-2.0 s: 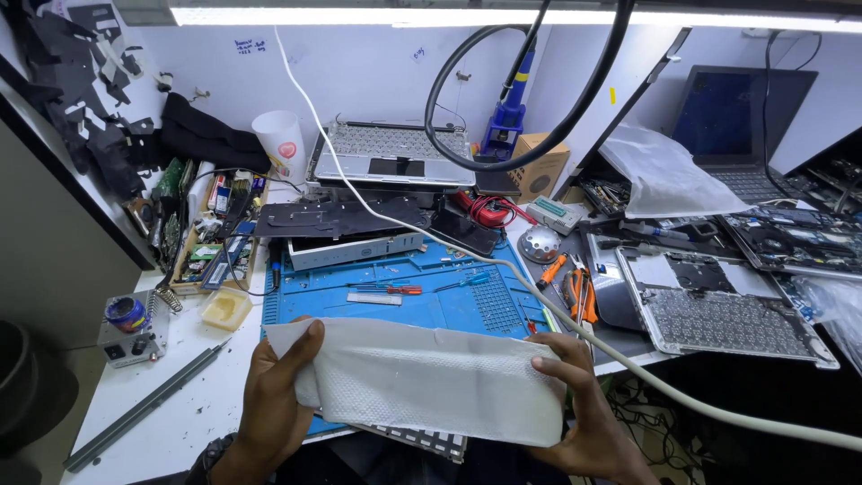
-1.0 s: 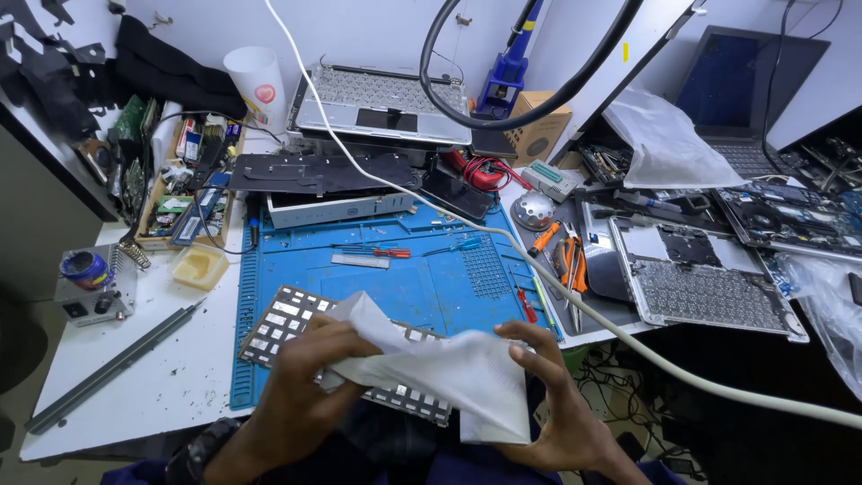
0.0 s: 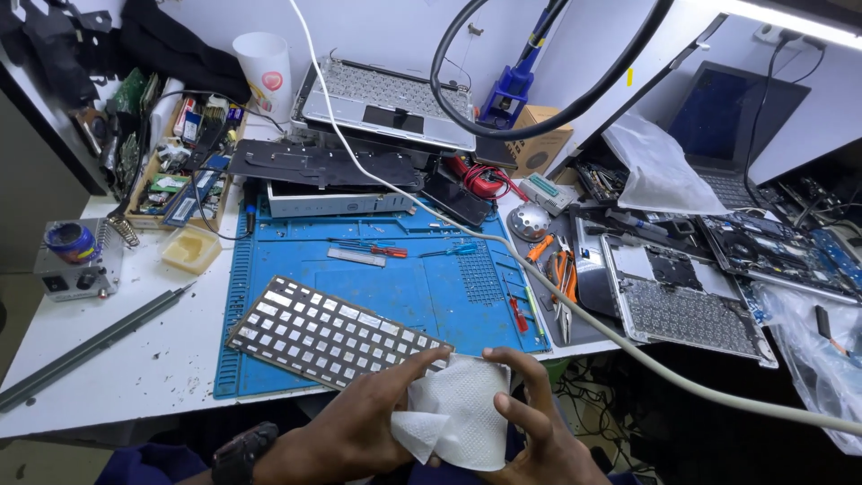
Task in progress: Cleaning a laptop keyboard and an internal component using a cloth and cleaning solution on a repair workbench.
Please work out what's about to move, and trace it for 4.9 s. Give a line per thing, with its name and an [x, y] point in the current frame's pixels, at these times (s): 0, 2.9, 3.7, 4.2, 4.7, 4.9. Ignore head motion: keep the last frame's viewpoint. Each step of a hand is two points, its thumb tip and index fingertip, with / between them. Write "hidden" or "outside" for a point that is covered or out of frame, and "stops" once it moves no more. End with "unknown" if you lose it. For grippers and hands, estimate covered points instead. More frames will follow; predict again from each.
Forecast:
crumpled white tissue piece: hidden hidden [389, 406] [453, 376] [422, 397] [419, 409]

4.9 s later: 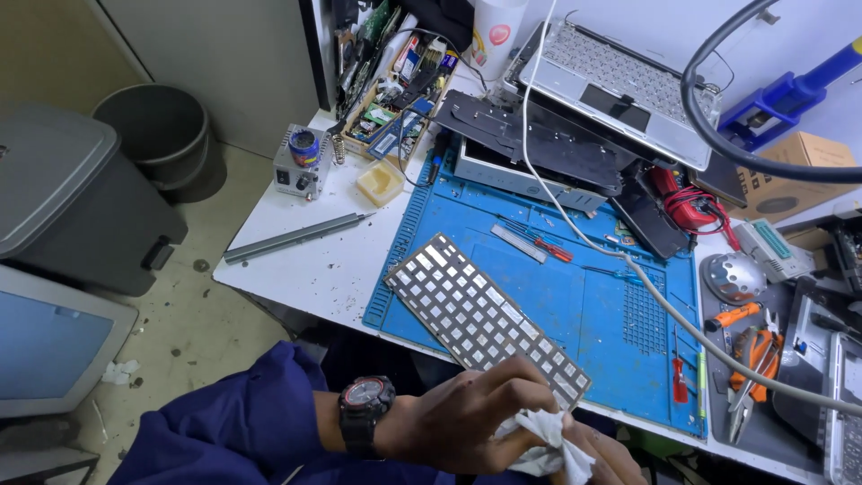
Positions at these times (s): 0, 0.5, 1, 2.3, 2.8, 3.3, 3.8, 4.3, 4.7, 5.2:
crumpled white tissue piece: [548, 443] [531, 424] [442, 273] [431, 255] [462, 268] [451, 276] [416, 272] [440, 267] [438, 257] [456, 275]
left hand: [546, 433]/[544, 405] [474, 385]/[467, 340] [459, 370]/[458, 344] [445, 370]/[445, 350] [459, 371]/[448, 316] [436, 348]/[405, 290] [429, 353]/[407, 298] [429, 354]/[405, 285] [427, 354]/[410, 285] [430, 352]/[406, 291]
right hand: [542, 441]/[564, 422] [538, 442]/[546, 416] [439, 284]/[438, 250] [443, 259]/[424, 251] [457, 261]/[448, 242] [446, 285]/[439, 270] [423, 280]/[408, 282] [443, 279]/[430, 283] [441, 289]/[425, 279] [463, 301]/[441, 281]

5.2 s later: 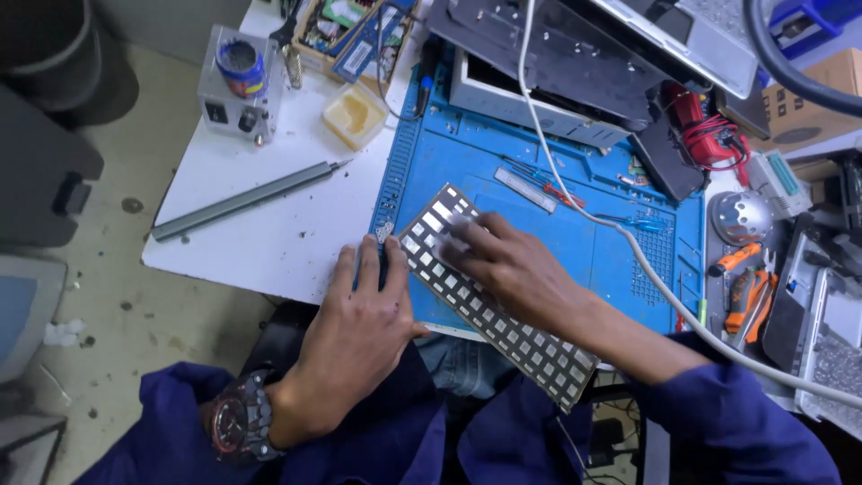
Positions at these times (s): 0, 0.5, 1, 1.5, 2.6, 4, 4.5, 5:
black keyboard backlight sheet: [496, 295] [502, 298] [503, 299] [504, 302] [500, 300] [502, 304] [534, 291] [542, 283]
crumpled white tissue piece: [455, 236] [464, 205] [456, 213] [448, 199] [485, 293] [659, 345] [647, 359] [607, 355]
left hand: [427, 328]/[396, 258] [427, 328]/[394, 258] [428, 329]/[390, 266] [425, 329]/[394, 269] [423, 305]/[438, 257] [510, 372]/[506, 356] [601, 401]/[617, 367] [582, 381]/[605, 378]
right hand: [464, 266]/[438, 244] [480, 235]/[462, 205] [479, 250]/[446, 212] [474, 227]/[443, 203] [495, 308]/[479, 299] [670, 350]/[680, 322] [655, 362]/[685, 348] [599, 374]/[610, 361]

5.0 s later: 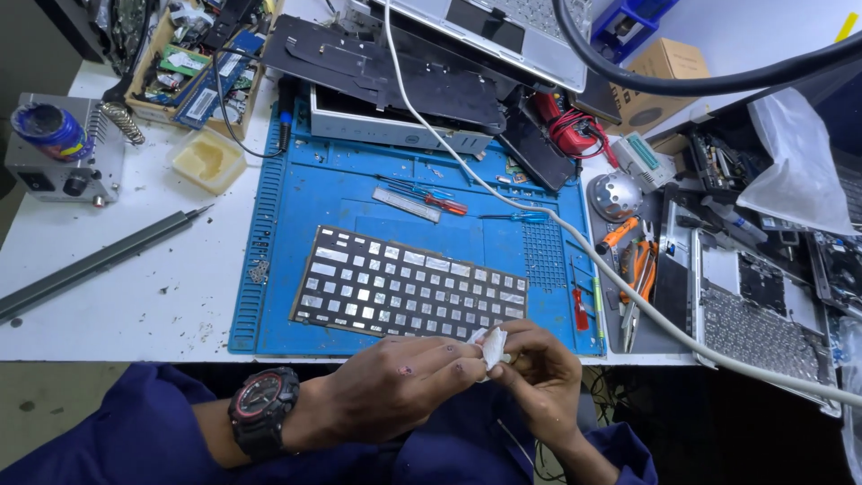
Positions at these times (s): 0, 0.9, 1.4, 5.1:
crumpled white tissue piece: [489, 348] [484, 314] [421, 276] [503, 293]
left hand: [460, 379]/[483, 371] [452, 390]/[427, 318] [400, 343]/[415, 310] [399, 353]/[409, 318]
right hand: [492, 367]/[500, 352] [491, 339]/[483, 316] [430, 295]/[420, 280] [514, 334]/[499, 305]

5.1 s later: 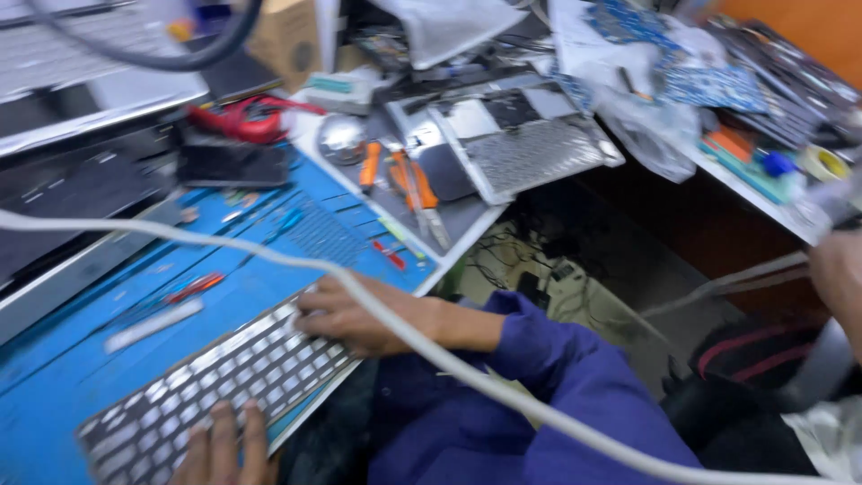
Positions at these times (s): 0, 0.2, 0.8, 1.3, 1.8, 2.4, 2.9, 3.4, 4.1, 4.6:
black keyboard backlight sheet: [222, 387] [204, 392] [225, 384] [220, 388] [219, 388] [231, 384] [218, 390] [214, 393] [211, 395] [218, 390]
crumpled white tissue piece: [299, 315] [244, 338] [208, 351] [235, 361] [290, 356] [337, 301] [300, 337] [294, 324] [261, 360] [294, 307]
left hand: [270, 442]/[255, 405] [233, 442]/[229, 397] [247, 430]/[241, 394] [249, 427]/[232, 397] [242, 432]/[235, 398] [240, 439]/[243, 397] [239, 433]/[233, 399] [245, 437]/[237, 399] [243, 438]/[231, 403] [241, 440]/[236, 397]
right hand: [343, 333]/[302, 329] [291, 343]/[242, 345] [261, 349]/[198, 359] [260, 355]/[227, 367] [321, 358]/[277, 365] [373, 299]/[335, 313] [331, 337]/[292, 348] [342, 319]/[286, 334] [299, 355]/[256, 373] [302, 287]/[295, 280]

